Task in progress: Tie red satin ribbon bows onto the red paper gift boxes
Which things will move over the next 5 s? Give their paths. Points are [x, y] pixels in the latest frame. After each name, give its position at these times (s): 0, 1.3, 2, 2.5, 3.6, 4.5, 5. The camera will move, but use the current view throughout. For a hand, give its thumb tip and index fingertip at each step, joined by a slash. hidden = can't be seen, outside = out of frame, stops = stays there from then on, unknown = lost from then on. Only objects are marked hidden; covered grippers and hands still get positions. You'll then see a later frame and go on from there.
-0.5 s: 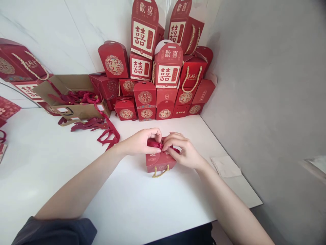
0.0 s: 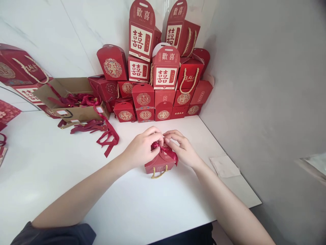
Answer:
red paper gift box with gold handle: [160, 161] [157, 155] stops
red satin ribbon bow: [164, 149] [157, 149] stops
left hand: [157, 146]/[161, 148] [143, 151]/[142, 151] [144, 152]/[150, 153] [141, 148]/[151, 150] [153, 149]/[149, 151] [150, 141]/[143, 150] [153, 141]/[145, 150]
right hand: [166, 142]/[163, 143] [172, 145]/[174, 149] [168, 145]/[168, 145] [167, 146]/[169, 148] [168, 141]/[167, 151] [171, 140]/[170, 144] [164, 147]/[163, 145]

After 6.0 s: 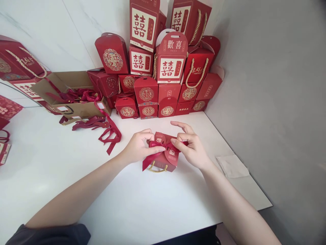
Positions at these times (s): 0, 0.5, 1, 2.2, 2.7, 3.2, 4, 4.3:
left hand: [164, 147]/[149, 149] [165, 152]/[150, 149] [166, 153]/[152, 149] [165, 159]/[157, 152] [165, 160]/[156, 154] [165, 159]/[158, 153] [161, 141]/[148, 149] [158, 139]/[148, 148]
right hand: [173, 140]/[180, 151] [177, 153]/[183, 164] [188, 149]/[189, 153] [174, 146]/[184, 153] [174, 151]/[185, 156] [175, 144]/[184, 152] [177, 140]/[181, 151] [183, 131]/[180, 134]

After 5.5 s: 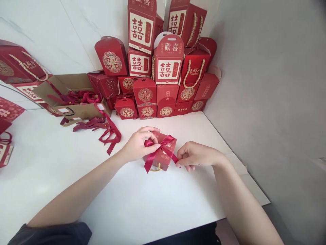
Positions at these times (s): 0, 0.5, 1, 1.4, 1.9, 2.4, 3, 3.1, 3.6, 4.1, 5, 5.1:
red paper gift box with gold handle: [160, 152] [157, 148] [157, 150] [158, 153] [158, 152] [158, 152] [158, 153] [158, 153] [159, 154] [160, 151] [165, 158] [165, 157]
red satin ribbon bow: [161, 146] [160, 144] [161, 144] [162, 148] [160, 148] [160, 147] [159, 147] [159, 147] [159, 148] [162, 144] [166, 152] [166, 152]
left hand: [159, 146]/[156, 146] [152, 145]/[145, 147] [162, 146]/[160, 142] [163, 152]/[161, 145] [161, 154]/[155, 144] [160, 155]/[153, 146] [155, 140]/[144, 147] [155, 141]/[144, 147] [149, 137]/[141, 139] [158, 159]/[158, 166] [152, 172]/[144, 174] [152, 172]/[143, 171]
right hand: [179, 165]/[185, 167] [153, 168]/[149, 154] [162, 168]/[160, 170] [174, 151]/[170, 153] [167, 158]/[162, 137] [175, 141]/[178, 148] [176, 156]/[186, 161] [176, 158]/[186, 163] [185, 142]/[182, 144] [171, 141]/[172, 147] [171, 143]/[178, 150] [173, 142]/[178, 150]

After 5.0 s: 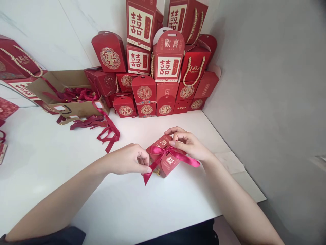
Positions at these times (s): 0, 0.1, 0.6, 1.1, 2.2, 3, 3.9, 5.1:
red paper gift box with gold handle: [165, 157] [165, 156] [166, 156] [161, 156] [162, 152] [162, 149] [162, 150] [164, 153]
red satin ribbon bow: [166, 151] [166, 150] [167, 150] [163, 151] [164, 145] [162, 142] [161, 144] [165, 148]
left hand: [151, 171]/[143, 173] [151, 170]/[142, 170] [158, 153]/[153, 154] [160, 162]/[146, 154] [155, 145]/[148, 149] [156, 152]/[148, 146] [154, 140]/[147, 146] [159, 153]/[151, 147]
right hand: [171, 141]/[177, 149] [172, 141]/[177, 148] [174, 144]/[178, 149] [171, 150]/[179, 155] [175, 143]/[178, 145] [176, 141]/[190, 152] [178, 157]/[188, 160] [177, 147]/[171, 141]

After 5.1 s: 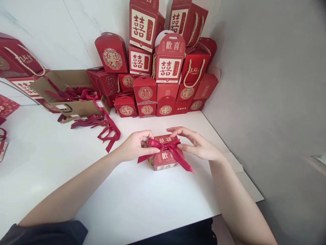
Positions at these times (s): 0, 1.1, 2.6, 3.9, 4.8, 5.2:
left hand: [160, 152]/[151, 146] [160, 148]/[154, 148] [159, 156]/[151, 149] [158, 157]/[150, 149] [158, 142]/[147, 149] [158, 143]/[145, 149]
right hand: [177, 146]/[171, 140] [184, 145]/[189, 152] [174, 145]/[173, 148] [178, 145]/[180, 151] [181, 156]/[189, 158] [183, 149]/[195, 158]

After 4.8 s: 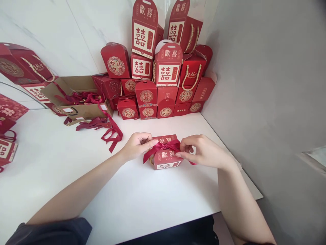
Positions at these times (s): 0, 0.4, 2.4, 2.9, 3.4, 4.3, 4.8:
red paper gift box with gold handle: [166, 152] [167, 152] hidden outside stops
red satin ribbon bow: [165, 146] [166, 146] hidden outside stops
red satin ribbon: [113, 133] [113, 133] [113, 133] [113, 133] [121, 129] [149, 116] [151, 124]
right hand: [180, 154]/[188, 156] [182, 147]/[193, 155] [177, 143]/[178, 148] [176, 142]/[177, 148] [174, 142]/[174, 147] [161, 111]/[153, 102] [160, 117]/[154, 112]

